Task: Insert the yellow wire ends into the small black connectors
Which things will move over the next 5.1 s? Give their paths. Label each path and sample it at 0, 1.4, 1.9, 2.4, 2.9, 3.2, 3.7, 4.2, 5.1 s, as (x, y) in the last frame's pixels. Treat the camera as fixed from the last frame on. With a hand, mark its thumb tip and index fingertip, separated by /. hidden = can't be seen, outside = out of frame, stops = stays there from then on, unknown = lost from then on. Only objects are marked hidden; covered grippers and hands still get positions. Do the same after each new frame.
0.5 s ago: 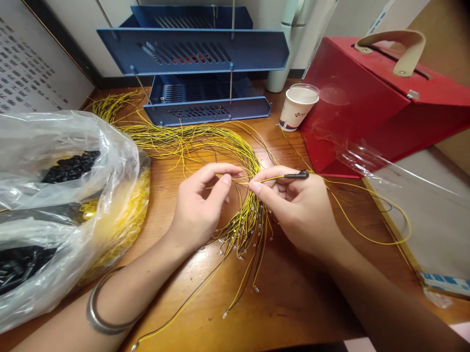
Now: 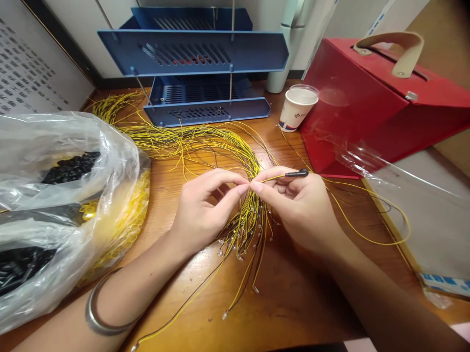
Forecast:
left hand: (249, 189)/(248, 190) (240, 179)/(244, 193) (245, 190)/(251, 187) (244, 188)/(240, 196) (239, 179)/(241, 202) (244, 183)/(238, 200) (249, 193)/(246, 183) (249, 191)/(243, 190) (249, 190)/(243, 189)

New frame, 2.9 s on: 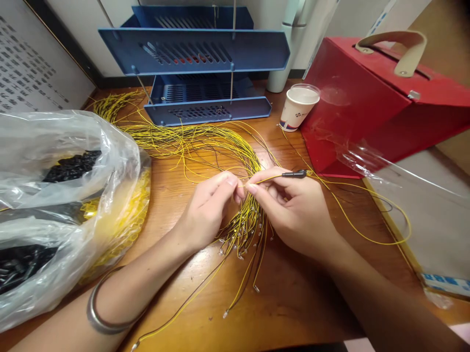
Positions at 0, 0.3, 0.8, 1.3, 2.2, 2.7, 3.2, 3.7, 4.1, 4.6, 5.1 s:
small black connector: (295, 174) (292, 176) (297, 169) (299, 168) (299, 167) (303, 167) (298, 168) (298, 169) (295, 169) (294, 171) (280, 157)
yellow and black wire pair: (266, 180) (264, 182) (269, 177) (270, 177) (270, 177) (273, 175) (270, 177) (270, 177) (268, 178) (267, 178) (259, 170)
left hand: (240, 178)/(242, 201) (245, 182)/(239, 199) (250, 192)/(247, 182) (250, 190)/(244, 189) (250, 189)/(245, 189) (252, 188)/(243, 182) (252, 185)/(245, 188) (246, 194)/(251, 187) (244, 197)/(250, 186) (247, 191)/(245, 197) (242, 178)/(237, 192)
right hand: (251, 187)/(247, 193) (250, 188)/(247, 195) (251, 186)/(248, 193) (250, 188)/(249, 193) (251, 185)/(249, 192) (252, 182)/(251, 187) (251, 185)/(250, 193) (251, 186)/(249, 192) (249, 187)/(248, 195) (249, 189)/(249, 197) (286, 151)/(271, 160)

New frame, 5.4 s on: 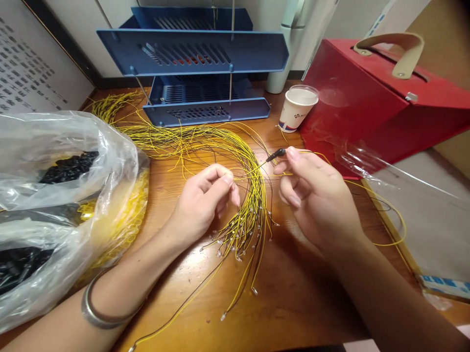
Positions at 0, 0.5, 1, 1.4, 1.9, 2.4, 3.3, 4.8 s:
small black connector: (276, 154) (274, 158) (246, 181) (246, 180) (246, 183) (245, 181) (246, 187) (243, 183)
yellow and black wire pair: (256, 168) (257, 165) (271, 174) (272, 175) (271, 179) (270, 178) (271, 186) (268, 185)
left hand: (237, 175)/(232, 188) (249, 193)/(250, 188) (242, 176)/(246, 179) (244, 177)/(247, 184) (229, 168)/(232, 172) (242, 177)/(241, 184) (244, 183)/(242, 205) (238, 179)/(239, 209)
right hand: (288, 151)/(283, 161) (284, 155)/(281, 156) (248, 185)/(244, 182) (246, 188)/(247, 183) (245, 191)/(246, 187) (244, 188)/(245, 185) (245, 192)/(242, 183) (244, 189)/(244, 185)

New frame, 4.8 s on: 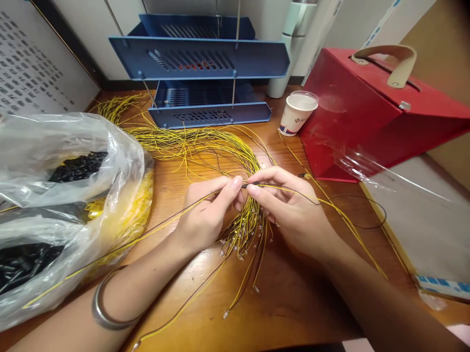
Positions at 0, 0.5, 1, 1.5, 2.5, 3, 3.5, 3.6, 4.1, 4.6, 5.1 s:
small black connector: (246, 184) (252, 176) (249, 182) (246, 183) (243, 190) (241, 190) (243, 186) (243, 186) (244, 185) (241, 189) (245, 184)
yellow and black wire pair: (270, 186) (274, 176) (273, 186) (270, 188) (231, 184) (228, 187) (228, 181) (228, 181) (231, 181) (234, 186) (230, 181)
left hand: (241, 180)/(242, 209) (230, 170)/(234, 200) (247, 186)/(242, 208) (243, 178)/(241, 204) (216, 155)/(226, 172) (209, 154)/(229, 180) (207, 154)/(203, 195) (202, 151)/(203, 191) (221, 165)/(224, 204) (235, 173)/(235, 214) (211, 159)/(218, 196)
right hand: (247, 189)/(247, 186) (254, 181)/(252, 179) (253, 182)/(249, 178) (253, 187)/(243, 185) (249, 193)/(243, 192) (249, 195)/(242, 193) (250, 190)/(245, 188) (251, 190)/(246, 189) (252, 189)/(245, 187) (250, 192)/(244, 192) (254, 189)/(246, 185)

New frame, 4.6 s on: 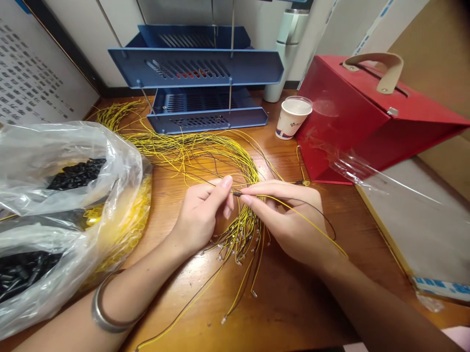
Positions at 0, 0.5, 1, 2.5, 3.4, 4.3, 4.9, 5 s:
small black connector: (238, 194) (242, 189) (240, 190) (242, 191) (240, 192) (242, 192) stops
yellow and black wire pair: (231, 192) (227, 186) (232, 188) (234, 190) (231, 191) (234, 190) (227, 181) (232, 186)
left hand: (232, 178)/(232, 219) (208, 165)/(215, 202) (230, 181)/(230, 219) (237, 186)/(233, 216) (232, 184)/(230, 214) (237, 186)/(235, 220) (206, 166)/(218, 199) (226, 174)/(230, 208)
right hand: (247, 197)/(240, 197) (250, 193)/(243, 190) (247, 194)/(241, 191) (249, 195)/(244, 191) (249, 195)/(243, 194) (249, 194)/(244, 193) stops

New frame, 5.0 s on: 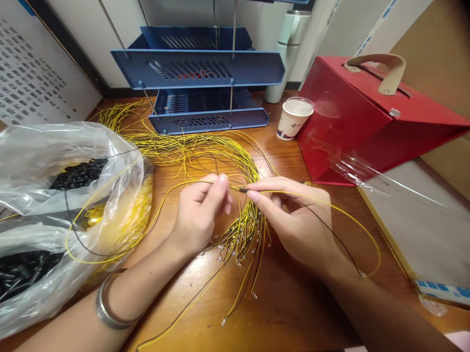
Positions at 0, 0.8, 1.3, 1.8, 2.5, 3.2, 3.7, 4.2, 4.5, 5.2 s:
small black connector: (244, 190) (245, 189) (248, 185) (250, 186) (249, 186) (252, 183) (242, 193) stops
yellow and black wire pair: (232, 187) (235, 186) (230, 179) (238, 182) (238, 181) (235, 177) (224, 186) (223, 182) stops
left hand: (227, 175)/(231, 208) (228, 176)/(233, 204) (210, 168)/(224, 188) (240, 185)/(242, 182) (238, 183)/(237, 185) (227, 175)/(223, 179) (239, 184)/(241, 214) (216, 171)/(226, 198) (237, 184)/(238, 210) (221, 173)/(228, 197)
right hand: (252, 193)/(247, 191) (254, 192)/(248, 191) (259, 189)/(253, 185) (258, 188)/(253, 189) (258, 188)/(253, 188) (260, 186)/(255, 184) (250, 195)/(246, 192) (253, 194)/(249, 188) (251, 198)/(248, 182) (252, 197)/(251, 177)

